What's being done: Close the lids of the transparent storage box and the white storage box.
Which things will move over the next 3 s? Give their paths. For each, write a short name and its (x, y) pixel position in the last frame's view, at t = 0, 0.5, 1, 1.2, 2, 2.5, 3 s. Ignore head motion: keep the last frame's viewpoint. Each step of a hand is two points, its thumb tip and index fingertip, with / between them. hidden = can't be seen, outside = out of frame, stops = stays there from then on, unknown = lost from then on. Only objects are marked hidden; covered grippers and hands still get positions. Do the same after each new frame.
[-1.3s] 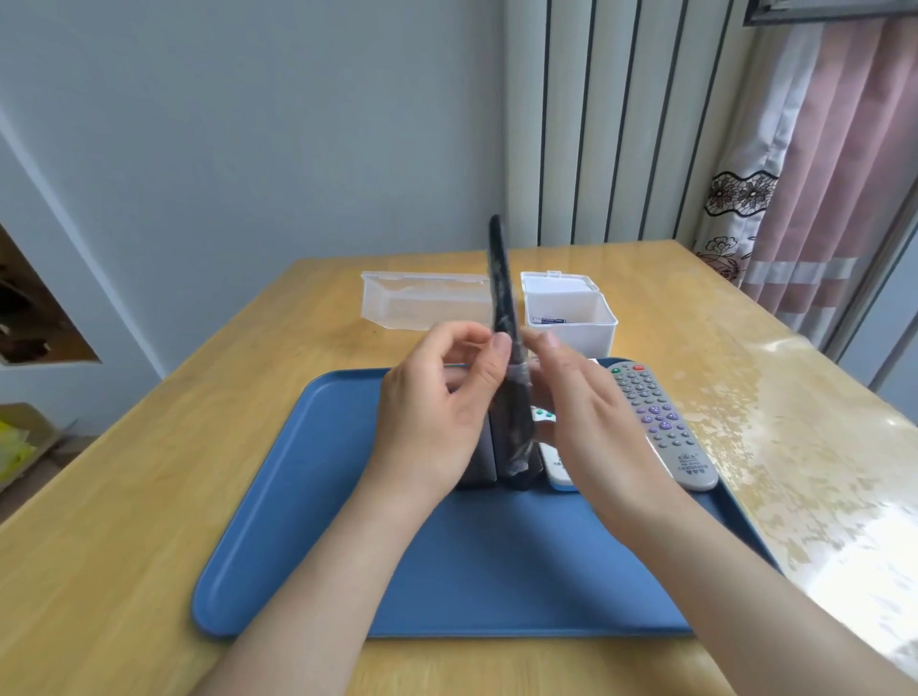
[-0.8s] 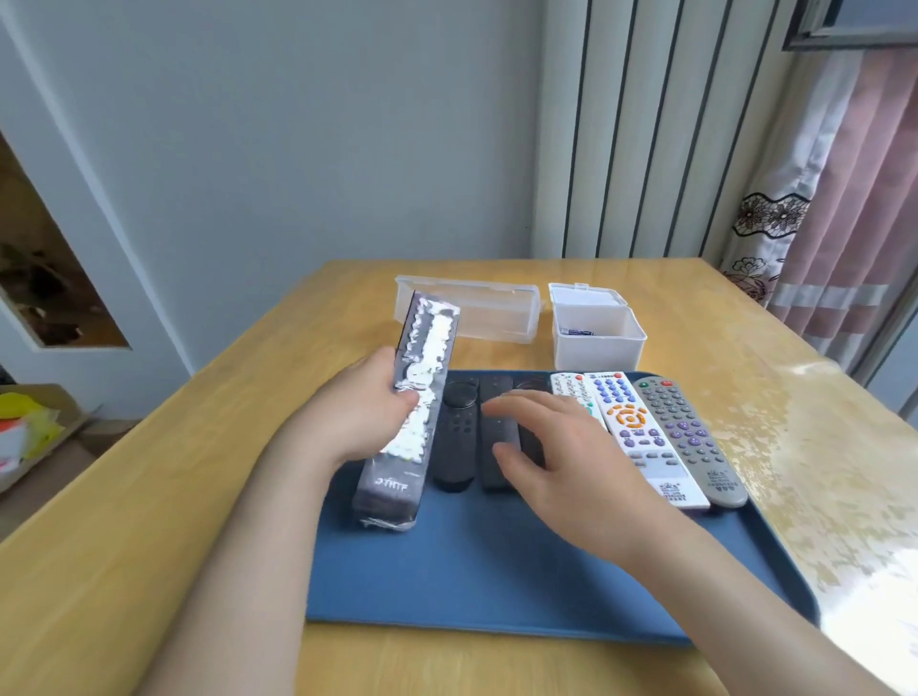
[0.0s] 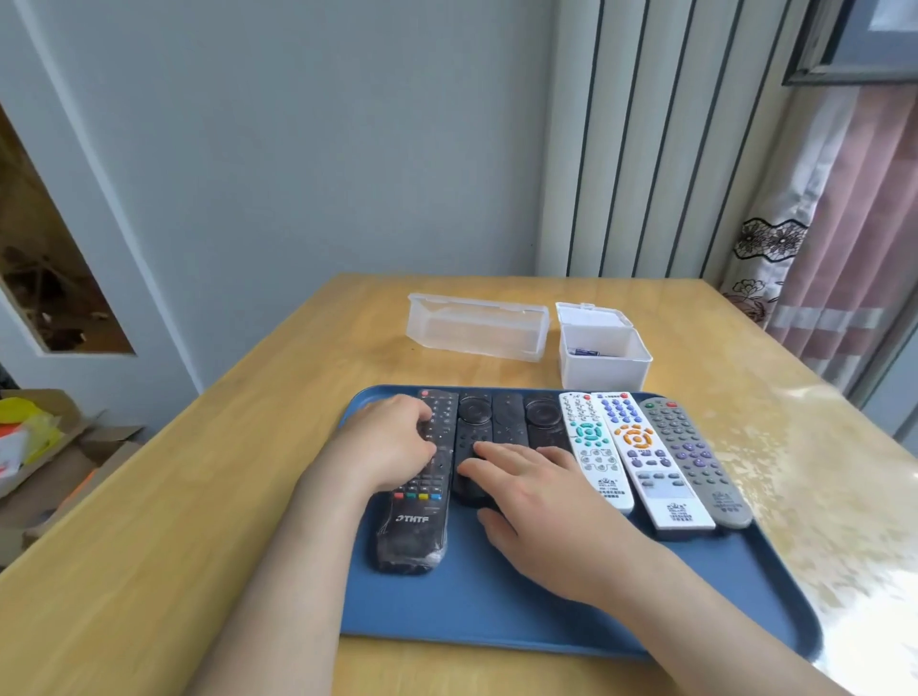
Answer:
left hand: (429, 436)/(431, 406) (453, 306)/(460, 305) (415, 323)/(417, 309) (398, 251)/(410, 263) (439, 341)/(463, 327) (590, 294)/(567, 291) (608, 356)/(584, 344)
right hand: (482, 504)/(463, 469) (551, 339)/(540, 323) (520, 330)/(523, 332) (520, 330)/(522, 332) (503, 340)/(511, 325) (634, 320)/(625, 327) (606, 348)/(618, 346)

